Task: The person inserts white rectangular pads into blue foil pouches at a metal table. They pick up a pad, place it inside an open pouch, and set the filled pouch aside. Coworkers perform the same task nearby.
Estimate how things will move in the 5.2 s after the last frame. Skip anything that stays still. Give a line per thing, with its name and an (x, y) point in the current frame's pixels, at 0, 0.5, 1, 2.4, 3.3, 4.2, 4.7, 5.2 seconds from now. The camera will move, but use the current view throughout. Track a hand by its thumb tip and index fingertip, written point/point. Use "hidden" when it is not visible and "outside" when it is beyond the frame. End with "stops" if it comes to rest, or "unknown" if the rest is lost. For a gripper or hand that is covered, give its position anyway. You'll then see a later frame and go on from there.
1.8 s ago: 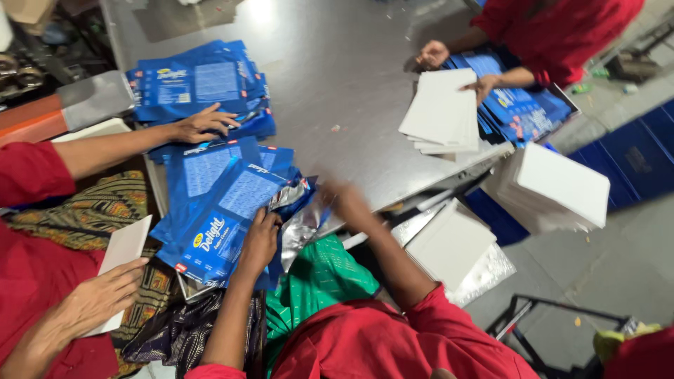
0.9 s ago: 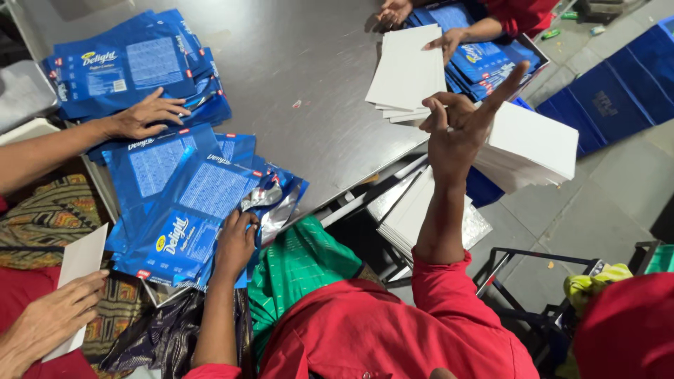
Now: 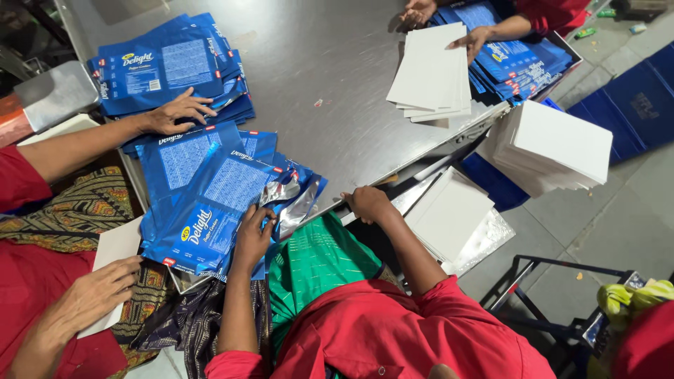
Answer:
left hand: (274, 222)/(271, 217) (272, 220)/(270, 215) (273, 222)/(271, 217) (231, 206)/(232, 202) (273, 218)/(271, 213) stops
right hand: (343, 194)/(361, 216) (372, 165)/(373, 142) (406, 147)/(479, 129) (459, 135)/(474, 111) (479, 92)/(542, 56) (390, 156)/(465, 132) (328, 210)/(325, 188) (339, 194)/(348, 163)

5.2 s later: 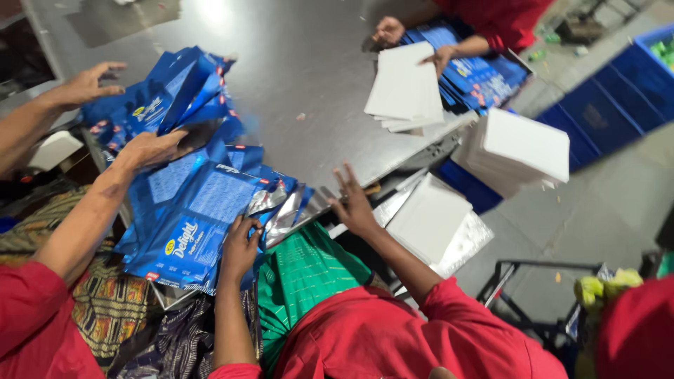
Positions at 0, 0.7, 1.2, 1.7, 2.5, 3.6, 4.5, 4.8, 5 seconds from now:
right hand: (327, 200)/(335, 168) (458, 142)/(417, 91) (321, 160)/(350, 104) (445, 159)/(460, 78) (367, 142)/(404, 85) (511, 110)/(481, 54) (507, 121)/(492, 73) (405, 120)/(391, 102) (314, 168)/(307, 163)

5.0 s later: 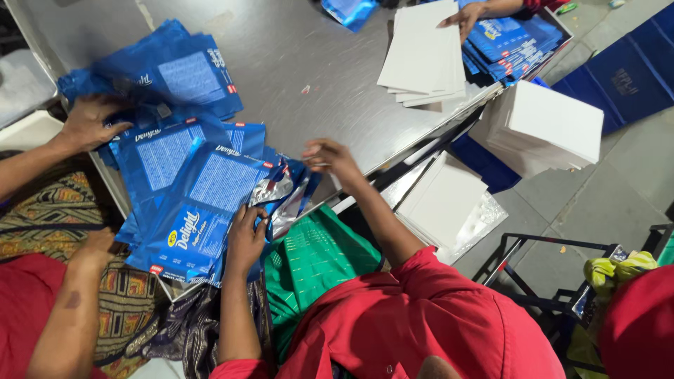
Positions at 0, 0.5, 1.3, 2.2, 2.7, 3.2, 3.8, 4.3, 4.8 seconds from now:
blue foil pouch: hidden (282, 172) (282, 172) (282, 172) (310, 183) (316, 183) (334, 170) (347, 178) (315, 154)
crumpled blue and silver foil pouch: (282, 194) (282, 194) (282, 194) (255, 200) (280, 201) (282, 207) (275, 232) stops
left hand: (264, 220)/(262, 214) (265, 218)/(263, 213) (265, 220)/(262, 213) (232, 200)/(230, 191) (256, 202)/(252, 188) (296, 214)/(283, 202) (322, 202)/(323, 184) (333, 190)/(334, 182) (254, 160)/(257, 149)
right hand: (322, 149)/(314, 142) (310, 151)/(311, 131) (356, 109)/(367, 89) (288, 193)/(282, 182) (336, 181)/(332, 168) (339, 194)/(333, 174) (337, 193)/(338, 174) (342, 189)/(343, 168) (356, 164)/(358, 133)

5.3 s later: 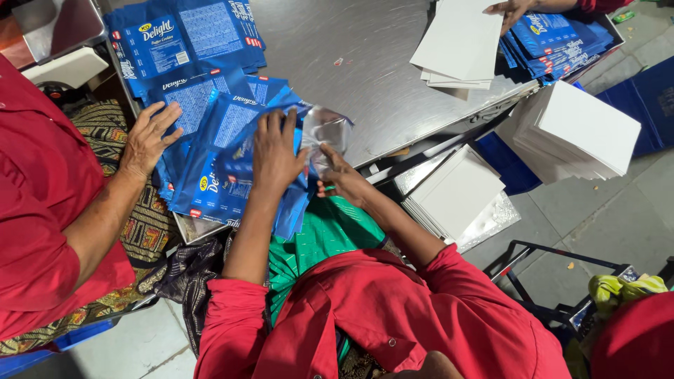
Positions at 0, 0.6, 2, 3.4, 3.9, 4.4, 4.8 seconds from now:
blue foil pouch: (300, 132) (253, 104) (248, 123) (255, 101) (252, 93) (259, 82) (224, 145)
crumpled blue and silver foil pouch: (293, 200) (293, 200) (293, 200) (293, 200) (293, 200) (293, 200) (300, 150)
white rectangular pad: (458, 192) (458, 192) (453, 186) (326, 156) (302, 138) (273, 105) hidden
left hand: (302, 149)/(290, 109) (294, 153)/(293, 126) (270, 127)/(254, 107) (259, 121)/(260, 118) (265, 129)/(265, 118) (283, 143)/(277, 119) (278, 150)/(271, 129)
right hand: (322, 178)/(324, 145) (458, 191)/(497, 177) (464, 196)/(489, 207) (354, 148)/(351, 144) (325, 129)/(325, 121) (293, 124)/(293, 103) (292, 162)/(288, 139)

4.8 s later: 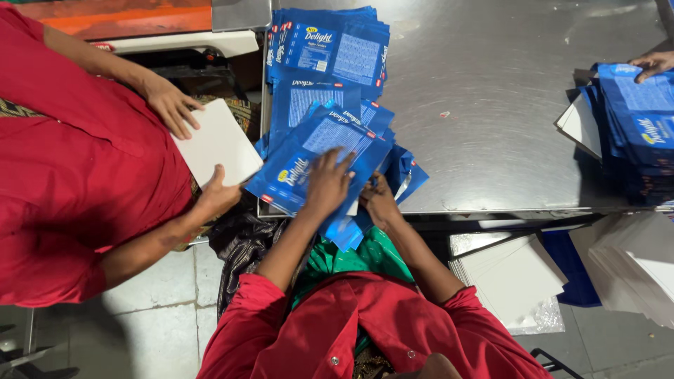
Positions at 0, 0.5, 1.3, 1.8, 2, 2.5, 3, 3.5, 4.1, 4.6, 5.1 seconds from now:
stack of blue foil pouches: (307, 147) (307, 147) (307, 147) (307, 147) (307, 147) (307, 147) (307, 147) (307, 147) (307, 147) (307, 147) (373, 195)
blue foil pouch: (319, 160) (332, 165) (343, 160) (346, 190) (346, 190) (346, 190) (346, 190) (346, 190) (346, 190) (346, 190) (363, 203)
crumpled blue and silver foil pouch: (379, 189) (386, 190) (393, 189) (403, 203) (403, 203) hidden hidden hidden hidden hidden hidden
left hand: (355, 179)/(356, 160) (361, 183)/(363, 163) (319, 145)/(301, 125) (325, 154)/(299, 130) (330, 161)/(314, 130) (329, 168)/(321, 139) (334, 167)/(322, 137) (338, 168)/(330, 139) (335, 171)/(328, 143) (334, 171)/(327, 143) (347, 172)/(339, 153)
right hand: (360, 190)/(364, 171) (355, 184)/(352, 171) (360, 179)/(356, 171) (433, 199)/(436, 169) (544, 171)/(609, 155) (654, 183)/outside (514, 211)/(552, 199) (443, 204)/(468, 191) (510, 50)/(539, 62) (433, 195)/(461, 166) (396, 189)/(437, 165)

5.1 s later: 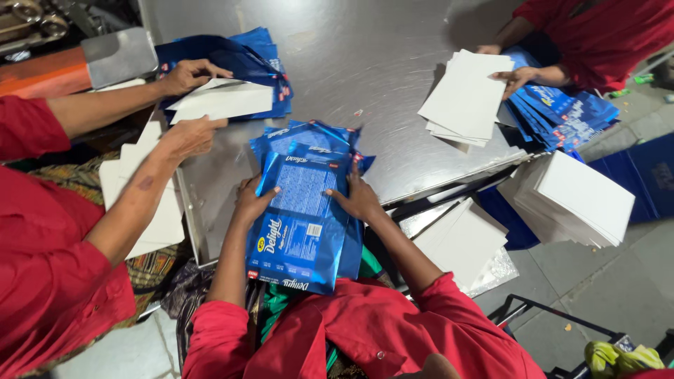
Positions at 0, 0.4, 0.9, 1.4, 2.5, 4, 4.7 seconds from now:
stack of blue foil pouches: (305, 205) (310, 192) (311, 158) (275, 147) (294, 164) (300, 178) (311, 194)
blue foil pouch: (299, 216) (308, 210) (333, 190) (311, 176) (302, 175) hidden hidden
left hand: (278, 190)/(266, 174) (283, 187)/(269, 173) (283, 183)/(279, 168) (254, 179)/(244, 168) (271, 178)/(249, 157) (275, 200)/(265, 186) (267, 221)/(260, 208)
right hand: (327, 193)/(359, 159) (339, 180)/(360, 156) (353, 157)/(368, 117) (332, 145)/(335, 135) (344, 158)/(346, 147) (341, 157)/(340, 146) (338, 167)/(333, 133)

